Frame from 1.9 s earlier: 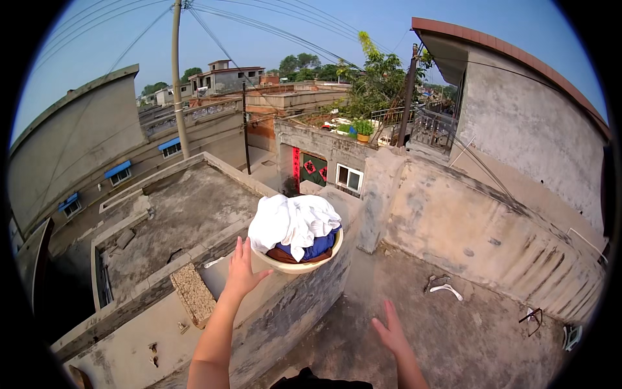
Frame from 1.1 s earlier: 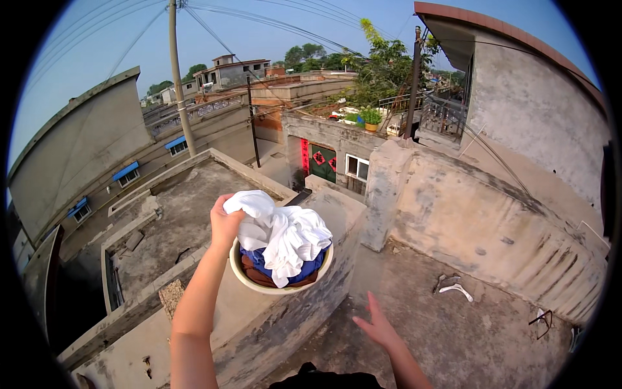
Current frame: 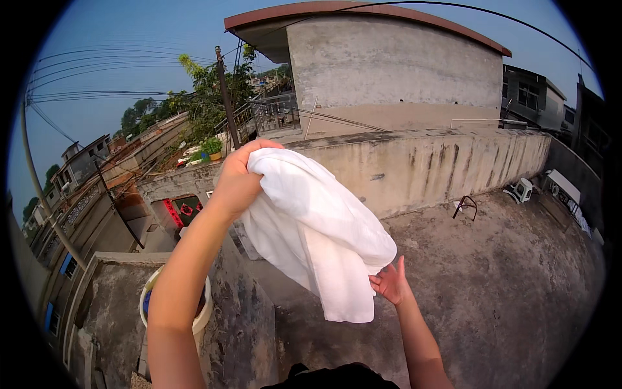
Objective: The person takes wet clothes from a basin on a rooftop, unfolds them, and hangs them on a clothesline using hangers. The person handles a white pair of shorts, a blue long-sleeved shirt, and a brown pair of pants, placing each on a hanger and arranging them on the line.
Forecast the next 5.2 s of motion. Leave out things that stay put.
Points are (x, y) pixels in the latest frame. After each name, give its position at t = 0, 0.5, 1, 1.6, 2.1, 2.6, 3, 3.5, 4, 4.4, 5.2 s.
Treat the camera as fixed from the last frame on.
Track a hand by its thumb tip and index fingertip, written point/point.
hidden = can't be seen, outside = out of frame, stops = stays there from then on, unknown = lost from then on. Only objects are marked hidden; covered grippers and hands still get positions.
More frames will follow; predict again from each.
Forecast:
white cropped pants: (321, 229) (385, 332) outside hidden hidden hidden hidden hidden hidden hidden hidden
left hand: (278, 171)/(283, 152) (345, 294)/(355, 286) (444, 352)/(454, 334) unknown
right hand: (402, 255)/(380, 256) (476, 329)/(491, 298) unknown

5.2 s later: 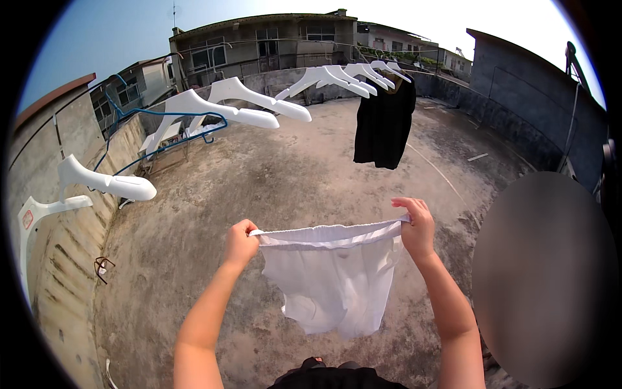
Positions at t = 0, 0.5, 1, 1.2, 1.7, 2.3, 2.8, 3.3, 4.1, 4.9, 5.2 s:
white cropped pants: (330, 277) (342, 245) (349, 257) (332, 273) (291, 321) (247, 364) (260, 365) (238, 352) (247, 306) (255, 329) (262, 319)
blue wire hanger: (141, 126) (141, 126) (141, 126) (141, 126) (141, 126) (132, 139) (161, 159) (261, 236) (242, 259) (255, 258) (231, 284)
left hand: (256, 234)/(256, 234) (275, 246)/(274, 243) (284, 261)/(272, 254) (273, 263)/(257, 259) (236, 299)/(213, 300) (198, 355)/(179, 357) (203, 359)/(186, 363) (162, 328)/(153, 335) (198, 288)/(189, 290) (220, 285)/(201, 294) (207, 318)/(193, 334)
right hand: (407, 222)/(396, 206) (392, 202)/(382, 191) (368, 214)/(359, 209) (355, 226)/(349, 223) (308, 251)/(291, 234) (183, 128)/(177, 119) (188, 145)/(187, 148) (323, 206)/(315, 203) (298, 235)/(292, 229) (265, 294)/(260, 285) (283, 264)/(270, 264)

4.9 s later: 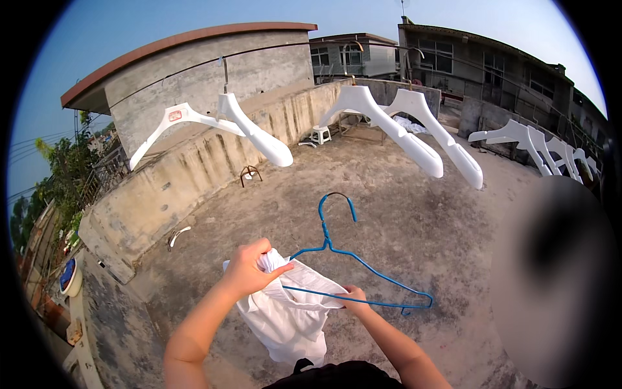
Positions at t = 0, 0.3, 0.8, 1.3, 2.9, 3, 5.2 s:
white cropped pants: (290, 313) (299, 313) (318, 311) (311, 313) (281, 305) (278, 305) (126, 236)
blue wire hanger: (335, 272) (304, 272) (326, 282) (319, 268) (265, 250) (263, 249) (110, 189)
white hanger with red logo: (177, 115) (177, 115) (177, 115) (177, 115) (177, 115) (177, 115) (218, 115)
left hand: (289, 266)/(268, 259) (260, 276)/(237, 275) (270, 286)/(264, 287) (277, 280)/(254, 281) (216, 285)/(207, 279) (213, 282)/(205, 276) (101, 228)/(99, 228)
right hand: (334, 299)/(340, 289) (365, 293)/(357, 284) (389, 281)/(395, 263) (377, 278)/(385, 263) (327, 239)/(335, 234) (324, 237)/(331, 231) (239, 110)/(224, 112)

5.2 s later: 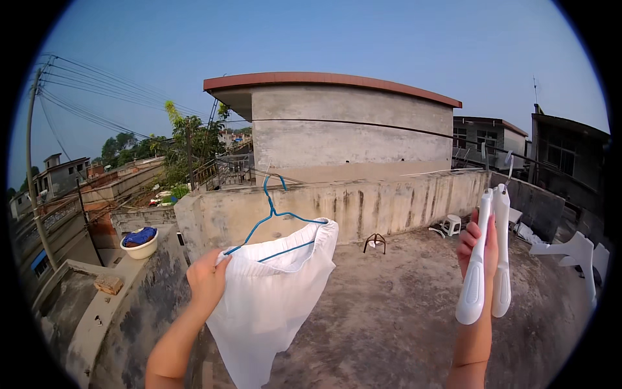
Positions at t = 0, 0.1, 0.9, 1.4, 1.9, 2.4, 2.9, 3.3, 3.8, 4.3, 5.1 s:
white cropped pants: (268, 297) (276, 290) (370, 260) (366, 282) (367, 265) (354, 266) (355, 277) stops
blue wire hanger: (276, 231) (287, 225) (384, 175) (389, 197) (388, 195) (388, 197) (390, 195) (390, 195) (390, 195) (390, 195) hidden
white hanger with red logo: (483, 219) (493, 223) (550, 253) (534, 253) (534, 248) (536, 249) (536, 249) (536, 249) hidden hidden hidden
plain white hanger: (502, 206) (509, 211) (563, 253) (546, 253) (548, 251) (546, 251) (546, 251) (546, 251) hidden hidden hidden
left hand: (227, 260)/(223, 256) (237, 251)/(232, 247) (345, 194)/(335, 194) (348, 219)/(339, 211) (334, 224)/(336, 210) (318, 254)/(313, 230) (287, 317)/(279, 298) (238, 344)/(225, 328) unknown
right hand: (487, 215)/(469, 209) (505, 223)/(489, 215) (562, 266)/(546, 253) (548, 268)/(531, 253) (543, 278)/(532, 258) (518, 317)/(510, 302) (407, 377)/(399, 370) (361, 361)/(357, 356) (271, 360)/(268, 350) (216, 322)/(222, 308) (205, 264)/(208, 259)

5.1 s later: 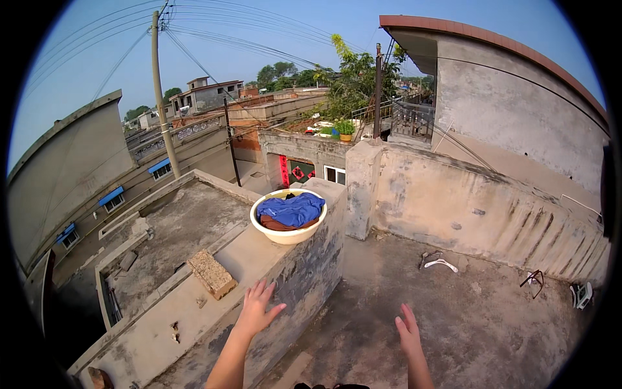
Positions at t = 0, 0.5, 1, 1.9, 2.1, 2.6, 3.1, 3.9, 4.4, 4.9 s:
blue shirt: (291, 209) (291, 209) (298, 208) (398, 204) (428, 229) (435, 264) (438, 289) (470, 290) (473, 303) (483, 320)
left hand: (285, 307)/(273, 285) (283, 234)/(281, 211) (287, 210)/(286, 202) (397, 165)/(394, 161) (430, 190)/(426, 193) (427, 232)/(421, 238) (411, 219)/(401, 224) (484, 227)/(478, 233) (526, 259)/(516, 264) (520, 263)/(511, 268)
right hand: (396, 319)/(402, 305) (398, 289)/(404, 279) (376, 281)/(383, 275) (383, 248)/(398, 234) (401, 260)/(408, 256) (508, 273)/(502, 272) (565, 289)/(559, 290) (543, 313)/(539, 314) (470, 314)/(487, 317) (508, 336)/(515, 329)

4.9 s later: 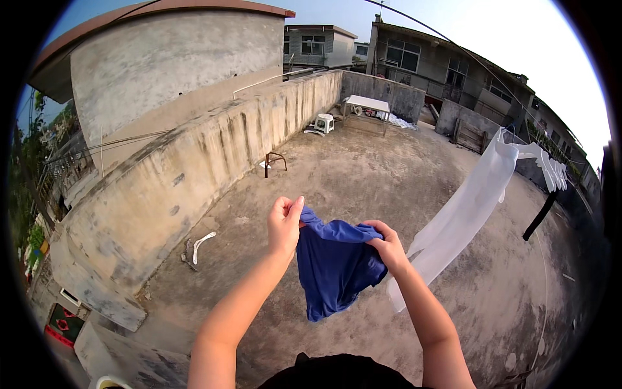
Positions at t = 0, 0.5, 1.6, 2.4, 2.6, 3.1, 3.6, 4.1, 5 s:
blue shirt: (335, 263) (330, 265) (361, 264) (353, 274) (350, 263) (362, 271) (373, 275) (376, 287) (454, 313)
left hand: (301, 196)/(296, 208) (356, 206)/(347, 214) (287, 247)/(284, 240) (293, 250)/(296, 249) (282, 225)/(287, 219) (294, 248)/(298, 245) (330, 243)/(335, 243) (338, 241)/(340, 245) (415, 272)/(412, 266)
right hand: (365, 237)/(360, 225) (361, 274)/(360, 263) (414, 228)/(419, 229) (406, 246)/(403, 245) (399, 236)/(397, 234) (416, 238)/(413, 236) (421, 259)/(416, 258) (411, 282)/(422, 270) (501, 327)/(502, 318)

